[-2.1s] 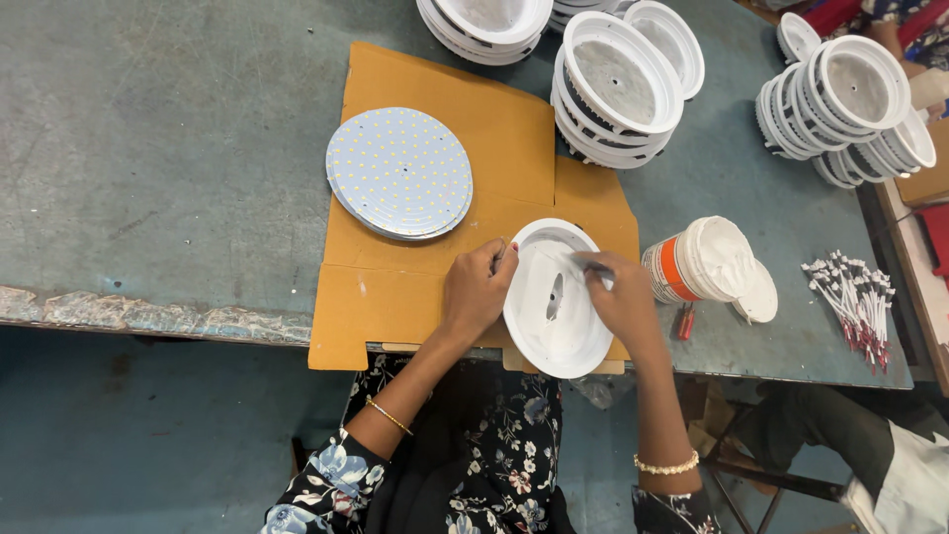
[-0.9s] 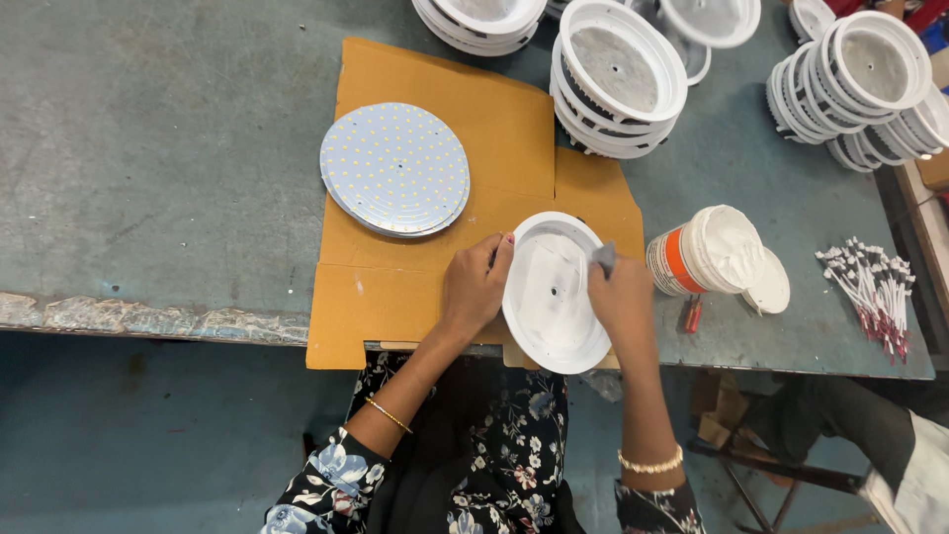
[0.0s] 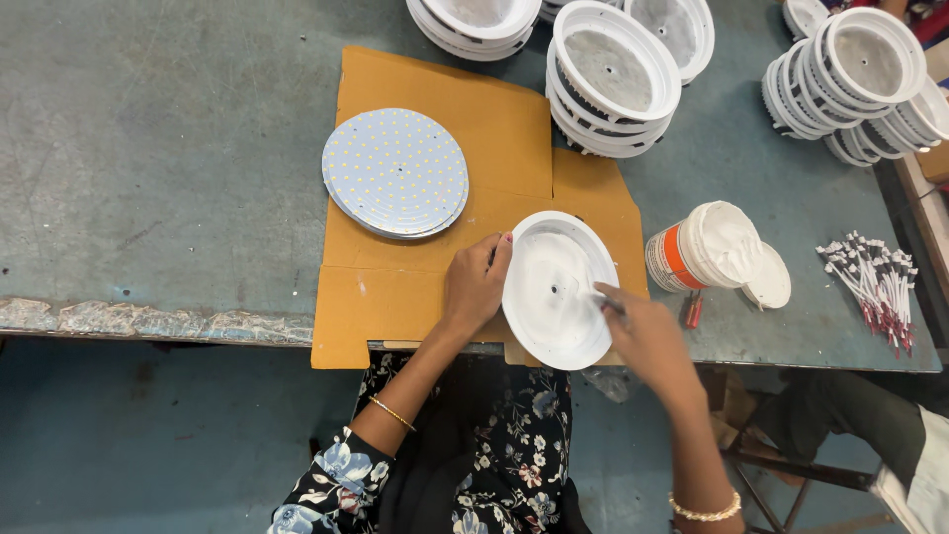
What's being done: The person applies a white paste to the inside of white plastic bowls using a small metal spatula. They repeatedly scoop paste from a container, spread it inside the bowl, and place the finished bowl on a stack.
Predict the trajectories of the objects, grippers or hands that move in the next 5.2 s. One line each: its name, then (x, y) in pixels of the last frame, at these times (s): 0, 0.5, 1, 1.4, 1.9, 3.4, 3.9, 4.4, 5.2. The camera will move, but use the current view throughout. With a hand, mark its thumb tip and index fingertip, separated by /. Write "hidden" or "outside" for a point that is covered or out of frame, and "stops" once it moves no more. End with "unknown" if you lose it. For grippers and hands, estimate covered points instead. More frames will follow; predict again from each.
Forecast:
white plastic bowl housing: (558, 289) (564, 296) (609, 319) stops
small metal spatula: (605, 300) (583, 269) (654, 276) (756, 237) (748, 229) (764, 232) (664, 269) (588, 321) (655, 308)
round LED board with metal back: (394, 171) (394, 171) (394, 171) (394, 171) (396, 167) (558, 288) (577, 303) (567, 312) (606, 336)
left hand: (508, 235)/(507, 260) (507, 236)/(504, 258) (494, 213)/(452, 176) (466, 205)/(391, 111) (462, 198)/(389, 105) (503, 248)/(558, 235) (519, 261)/(575, 250) (514, 286)/(563, 272) (596, 336)/(608, 283)
right hand: (608, 309)/(597, 285) (575, 272)/(573, 240) (665, 288)/(668, 268) (744, 250)/(758, 216) (731, 240)/(753, 218) (750, 237)/(785, 219) (668, 280)/(683, 258) (590, 363)/(588, 318) (650, 312)/(643, 304)

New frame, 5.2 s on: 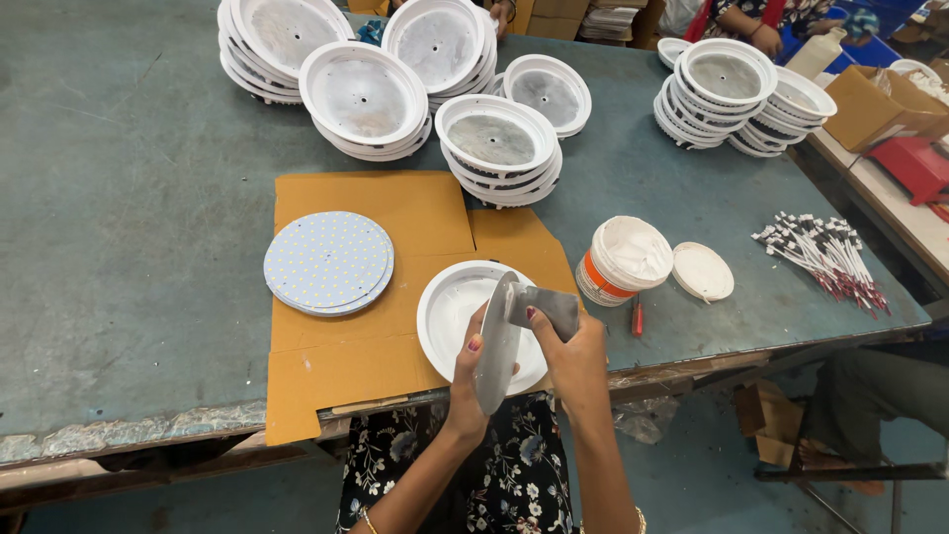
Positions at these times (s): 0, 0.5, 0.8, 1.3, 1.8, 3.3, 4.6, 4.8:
small metal spatula: (540, 310) (501, 356) (540, 329) (515, 337) (532, 409) (552, 357) (536, 324) (521, 355)
round LED board with metal back: (497, 343) (493, 336) (497, 333) (497, 333) (497, 344) (482, 338) (500, 328) (489, 325)
left hand: (475, 341)/(496, 300) (458, 317)/(490, 305) (461, 311)/(501, 302) (470, 300)/(507, 301) (445, 296)/(508, 290) (429, 304)/(482, 290) (482, 329)/(490, 290) (467, 324)/(483, 285)
right hand: (531, 313)/(533, 310) (510, 366)/(491, 342) (530, 331)/(523, 309) (517, 341)/(503, 312) (530, 406)/(510, 391) (551, 363)/(531, 337) (533, 327)/(529, 303) (518, 362)/(513, 337)

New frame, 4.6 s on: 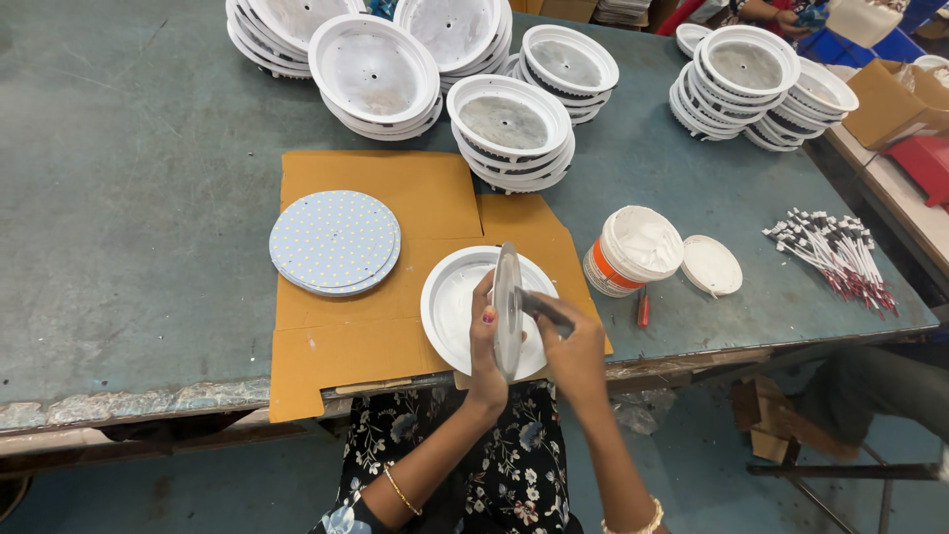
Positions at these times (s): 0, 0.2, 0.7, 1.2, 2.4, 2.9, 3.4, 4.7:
white plastic bowl housing: (486, 311) (486, 311) (486, 311) (486, 311) (486, 311) (486, 311) (467, 329) outside
small metal spatula: (543, 310) (527, 341) (547, 304) (550, 344) (578, 324) (590, 292) (593, 292) (574, 300)
round LED board with metal back: (507, 313) (496, 310) (514, 323) (505, 313) (478, 275) (493, 316) (467, 326) outside
left hand: (489, 314)/(497, 274) (474, 308)/(491, 269) (483, 322)/(499, 283) (470, 309)/(488, 274) (477, 293)/(487, 246) (507, 342)/(498, 296) (415, 327)/(408, 300) (264, 145)/(234, 123)
right hand: (540, 314)/(537, 289) (523, 348)/(519, 323) (543, 303)/(535, 281) (544, 344)/(543, 330) (579, 335)/(573, 308) (589, 300)/(593, 281) (590, 300)/(598, 285) (574, 306)/(578, 291)

